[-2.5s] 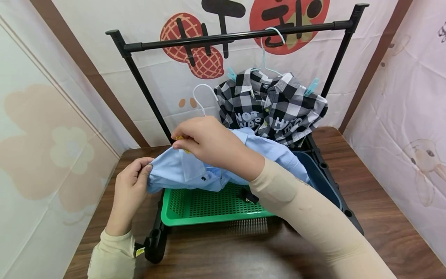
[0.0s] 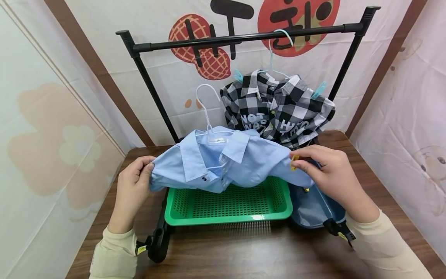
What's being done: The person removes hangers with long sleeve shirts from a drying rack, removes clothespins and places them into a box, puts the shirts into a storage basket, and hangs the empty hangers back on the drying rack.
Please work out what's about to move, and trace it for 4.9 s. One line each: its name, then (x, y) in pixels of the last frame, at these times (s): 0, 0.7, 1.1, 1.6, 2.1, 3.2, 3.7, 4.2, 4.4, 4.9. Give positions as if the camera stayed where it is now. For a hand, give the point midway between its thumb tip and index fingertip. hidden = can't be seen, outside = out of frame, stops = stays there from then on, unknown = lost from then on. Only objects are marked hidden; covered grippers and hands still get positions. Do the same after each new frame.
yellow clothespin: (294, 163) (309, 162) (311, 159) (316, 157) (314, 163) (325, 208) stops
white wire hanger: (210, 136) (209, 137) (209, 136) (209, 137) (209, 137) (212, 138) (215, 140) (218, 142) (219, 142) (222, 144)
left hand: (145, 162) (145, 162) (145, 162) (145, 162) (144, 163) (147, 163) (148, 164) (151, 164) (152, 164) (155, 165)
right hand: (283, 161) (301, 162) (301, 160) (303, 155) (302, 162) (297, 160) (290, 161) (287, 162) (286, 163) (287, 165)

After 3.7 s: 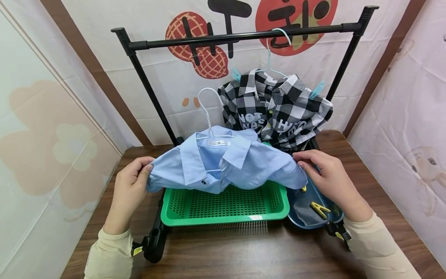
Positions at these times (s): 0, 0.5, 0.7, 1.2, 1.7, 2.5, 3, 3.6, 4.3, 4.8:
white wire hanger: (212, 139) (215, 141) (216, 141) (219, 143) (222, 143) (224, 139) (223, 141) (219, 142) stops
left hand: (144, 163) (146, 163) (148, 163) (151, 165) (154, 161) (161, 155) (170, 153) (184, 151) (194, 149) (192, 149)

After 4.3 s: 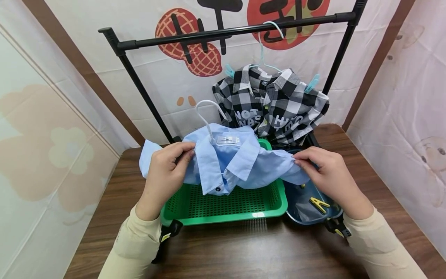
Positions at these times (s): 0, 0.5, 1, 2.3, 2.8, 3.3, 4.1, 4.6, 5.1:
white wire hanger: (213, 142) (212, 141) (212, 142) (207, 147) (206, 147) (204, 149) (198, 148) (192, 145) (191, 142)
left hand: (187, 150) (184, 150) (184, 150) (177, 151) (174, 150) (171, 151) (166, 152) (159, 150) (159, 150)
right hand: (285, 161) (281, 157) (264, 156) (270, 159) (275, 162) (276, 165) (279, 167) (280, 167) (277, 169)

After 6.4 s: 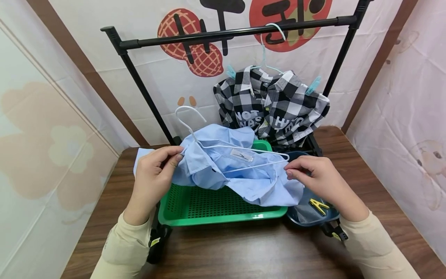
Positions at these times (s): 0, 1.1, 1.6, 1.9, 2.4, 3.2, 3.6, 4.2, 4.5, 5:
white wire hanger: (206, 151) (214, 157) (218, 161) (218, 161) (219, 163) (224, 161) (226, 161) (229, 160) (228, 160) (233, 159)
left hand: (175, 154) (181, 157) (185, 157) (184, 159) (186, 161) (187, 163) (188, 163) (188, 165) (183, 167) (178, 171)
right hand: (277, 172) (283, 163) (278, 171) (275, 172) (277, 168) (283, 163) (279, 166) (286, 158) (287, 157) (291, 154)

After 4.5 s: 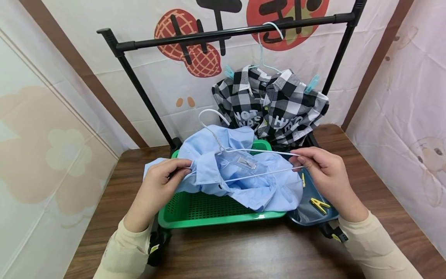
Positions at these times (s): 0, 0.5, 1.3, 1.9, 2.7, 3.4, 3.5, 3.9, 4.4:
white wire hanger: (227, 160) (232, 160) (236, 158) (239, 157) (250, 153) (259, 148) (259, 149) (262, 143) (261, 143)
left hand: (182, 169) (177, 173) (170, 180) (168, 182) (160, 181) stops
right hand: (286, 157) (290, 154) (294, 151) (299, 149) (312, 145) (319, 141) (320, 141) (325, 139) (324, 139)

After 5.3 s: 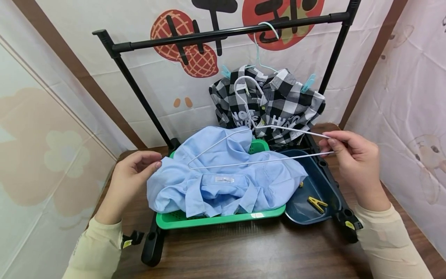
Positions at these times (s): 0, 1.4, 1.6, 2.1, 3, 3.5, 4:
white wire hanger: (255, 143) (253, 144) (253, 144) (253, 145) (251, 143) (245, 131) (241, 117)
left hand: (152, 160) (121, 86) (119, 82) (130, 85) (131, 87) (132, 89) (133, 91)
right hand: (317, 138) (313, 140) (312, 140) (310, 141) (305, 140) (300, 128) (290, 112)

